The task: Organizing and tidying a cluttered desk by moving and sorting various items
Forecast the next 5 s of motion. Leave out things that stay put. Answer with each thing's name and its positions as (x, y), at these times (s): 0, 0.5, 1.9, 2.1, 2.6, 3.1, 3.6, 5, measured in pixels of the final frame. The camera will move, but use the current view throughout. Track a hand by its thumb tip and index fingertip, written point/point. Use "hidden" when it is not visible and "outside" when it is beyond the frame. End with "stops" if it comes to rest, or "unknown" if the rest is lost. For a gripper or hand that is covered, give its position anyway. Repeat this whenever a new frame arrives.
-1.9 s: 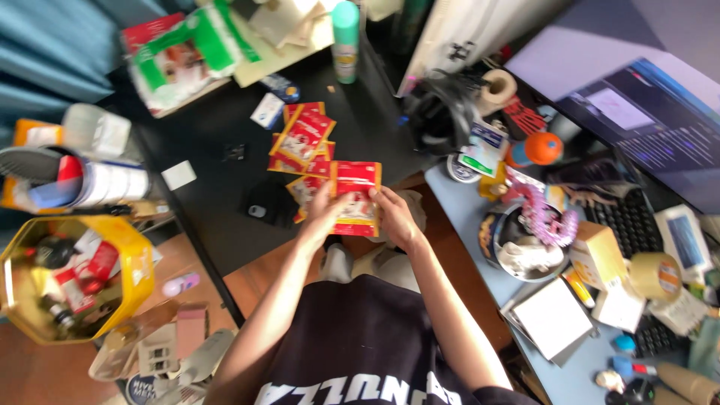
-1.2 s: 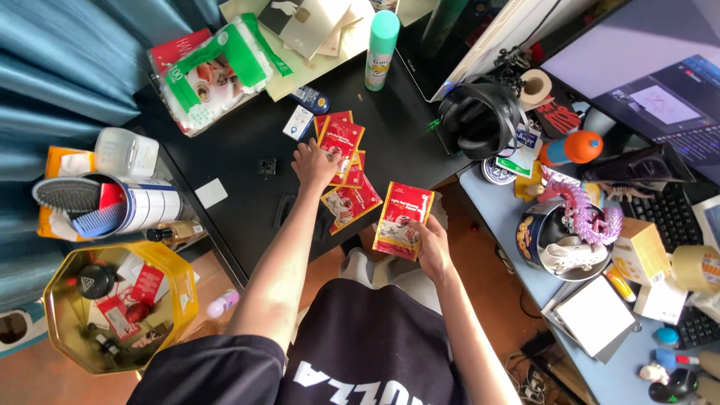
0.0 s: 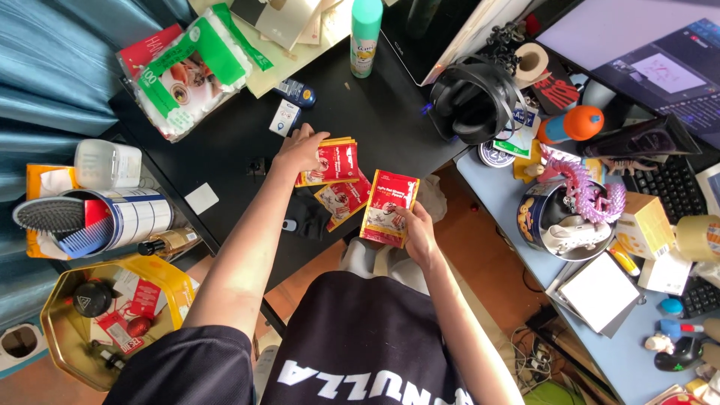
red and yellow sachet: (389, 208) (400, 213) (390, 191) (391, 181) (402, 183) (471, 226) (594, 248) (686, 180)
stack of red and yellow sachets: (331, 162) (333, 165) (338, 130) (330, 127) (385, 148) (476, 188) (612, 226) (686, 190)
left hand: (323, 168)/(327, 137) (327, 175)/(326, 151) (339, 144)/(323, 135) (345, 133)/(323, 120) (392, 166)/(386, 149) (495, 226)/(475, 186) (677, 267)/(630, 219) (577, 238)/(569, 226)
right hand: (396, 208)/(400, 200) (407, 214)/(410, 206) (401, 191)/(403, 185) (400, 179)/(404, 173) (411, 179)/(427, 157) (483, 231)/(488, 214) (604, 243)/(594, 234) (711, 194)/(705, 180)

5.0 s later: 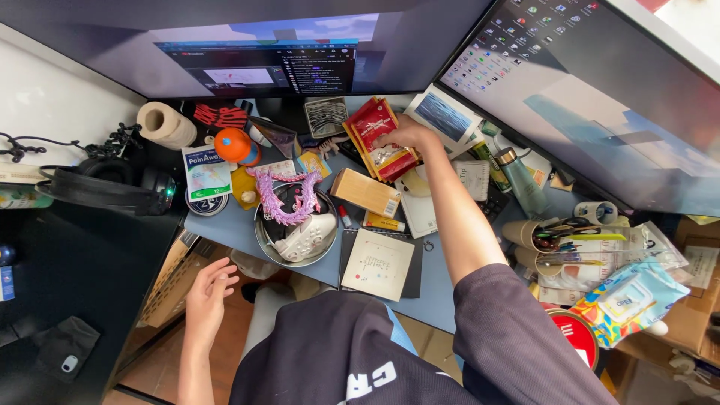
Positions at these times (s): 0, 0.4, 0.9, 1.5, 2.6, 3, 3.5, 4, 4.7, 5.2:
black fabric band with grey clip: (68, 349) (68, 349) (68, 349) (68, 349) (87, 335) (64, 344) (105, 338) (113, 320) (224, 273) (299, 251)
small black camera mount: outside outside outside outside outside outside outside (5, 352) (130, 279) (217, 240)
left hand: (222, 276)/(229, 261) (228, 269)/(235, 254) (207, 283)/(213, 266) (137, 362)/(129, 347) (75, 356)/(62, 356) (27, 379)/(26, 368) outside (11, 355)/outside (135, 294)/(115, 273) (225, 254)/(208, 234)
right hand: (373, 145)/(379, 128) (373, 150)/(392, 124) (342, 151)/(341, 141) (214, 265)/(213, 264) (72, 364)/(80, 352) (74, 361)/(98, 336) (97, 349)/(103, 341) (102, 332)/(106, 325) (219, 286)/(224, 282) (296, 266)/(301, 260)

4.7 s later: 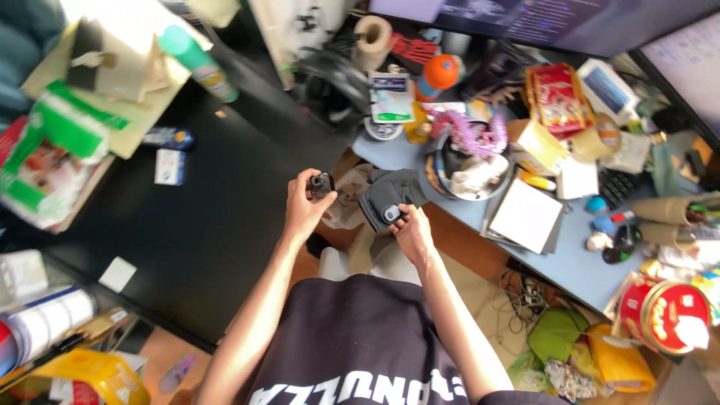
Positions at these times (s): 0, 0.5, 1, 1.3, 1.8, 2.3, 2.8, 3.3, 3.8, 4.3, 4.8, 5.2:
black fabric band with grey clip: (391, 199) (461, 191) (486, 177) (468, 143) (399, 72) (402, 62) stops
small black camera mount: (321, 185) (394, 166) (404, 146) stops
small blue and white box: (170, 166) (170, 166) (170, 166) (170, 166) (170, 166) (170, 166) (170, 166) (170, 166) (181, 169) (266, 166) (278, 171) (300, 167)
dark blue roll-on bottle: (169, 138) (169, 138) (169, 138) (169, 138) (169, 138) (169, 138) (169, 138) (169, 138) (169, 138) (169, 138) (175, 152) (225, 175)
left hand: (334, 197)/(316, 174) (411, 177)/(399, 156) (424, 156)/(413, 134) (421, 173)/(402, 147) (388, 226)/(374, 217) (367, 232)/(357, 223) (310, 253)/(292, 245) (200, 207)/(167, 197) (196, 186)/(179, 179) (234, 172)/(223, 160) (185, 168)/(176, 130) (232, 162)/(222, 165)
right hand: (398, 207)/(403, 204) (472, 200)/(475, 197) (506, 185)/(504, 182) (494, 149)/(495, 143) (420, 64)/(416, 72) (457, 90)/(446, 86) (396, 172)/(387, 170) (352, 188)/(349, 185) (285, 194)/(281, 194) (265, 166)/(276, 164) (274, 167)/(286, 166) (292, 161)/(303, 158)

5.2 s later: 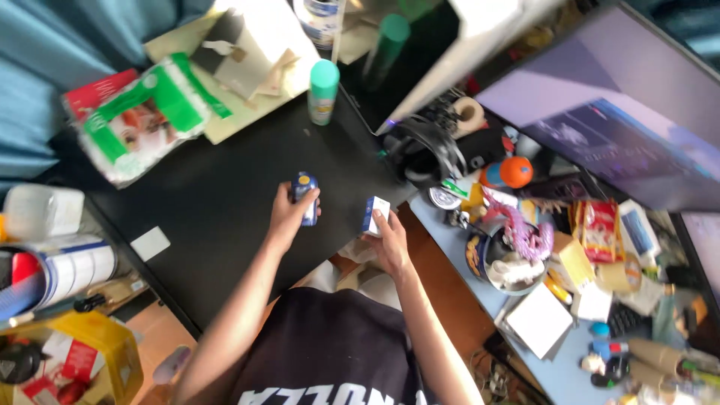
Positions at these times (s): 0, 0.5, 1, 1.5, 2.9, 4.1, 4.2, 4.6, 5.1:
small blue and white box: (376, 216) (437, 241) (498, 257) (583, 238) (556, 216) stops
dark blue roll-on bottle: (306, 198) (375, 233) (458, 235) (527, 219) (534, 197) stops
spray can with mint green cap: (323, 92) (323, 92) (323, 92) (323, 92) (323, 92) (330, 105) (337, 119) (404, 175) (483, 200)
left hand: (320, 191)/(304, 186) (393, 229)/(383, 221) (475, 233)/(467, 208) (532, 232)/(532, 202) (531, 229)/(534, 218) (352, 120)/(318, 96) (350, 138)/(331, 107) (414, 200)/(404, 161) (432, 218)/(424, 190)
right hand: (374, 209)/(377, 206) (444, 241)/(447, 235) (508, 260)/(509, 253) (586, 246)/(591, 242) (566, 236)/(573, 229) (462, 223)/(464, 212) (447, 214)/(450, 203) (389, 212)/(425, 168) (455, 214)/(472, 195)

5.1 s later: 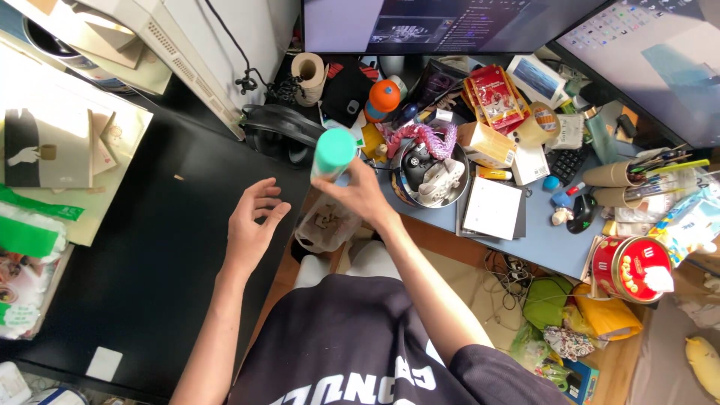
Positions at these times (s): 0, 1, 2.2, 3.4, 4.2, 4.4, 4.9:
spray can with mint green cap: (333, 156) (391, 124) stops
green and white plastic pack: (28, 268) (28, 268) (28, 268) (47, 254) (183, 236) (214, 227) (290, 207)
left hand: (288, 206)/(271, 182) (307, 211)/(300, 200) (295, 219)/(290, 208) (41, 293)/(57, 288) (98, 278)/(103, 273) (109, 268)/(101, 263) (229, 235)/(222, 217)
right hand: (316, 186)/(324, 157) (378, 139)/(393, 108) (393, 140)/(420, 105) (247, 222)/(256, 233) (180, 250)/(175, 241) (232, 233)/(245, 224) (308, 211)/(319, 195)

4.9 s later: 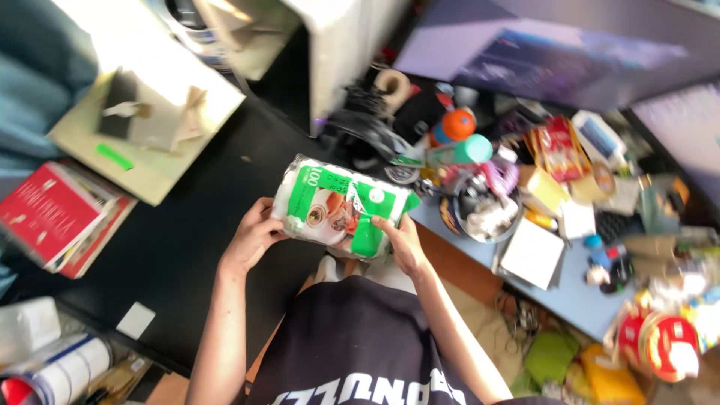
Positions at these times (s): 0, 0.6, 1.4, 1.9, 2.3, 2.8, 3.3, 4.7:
green and white plastic pack: (341, 209) (468, 245) (601, 211) (594, 170) (586, 176) (588, 176) (588, 176) hidden
left hand: (286, 224)/(281, 206) (443, 230)/(434, 209) (579, 199)/(569, 185) (587, 153)/(572, 149) (560, 171)/(550, 142) (556, 289)/(552, 282) (485, 327)/(480, 317) (185, 350)/(184, 341)
right hand: (367, 218)/(377, 205) (489, 248)/(490, 239) (581, 312)/(573, 303) (614, 304)/(602, 296) (619, 292)/(609, 285) (600, 283)/(586, 277) (529, 298)/(516, 294) (248, 294)/(241, 278)

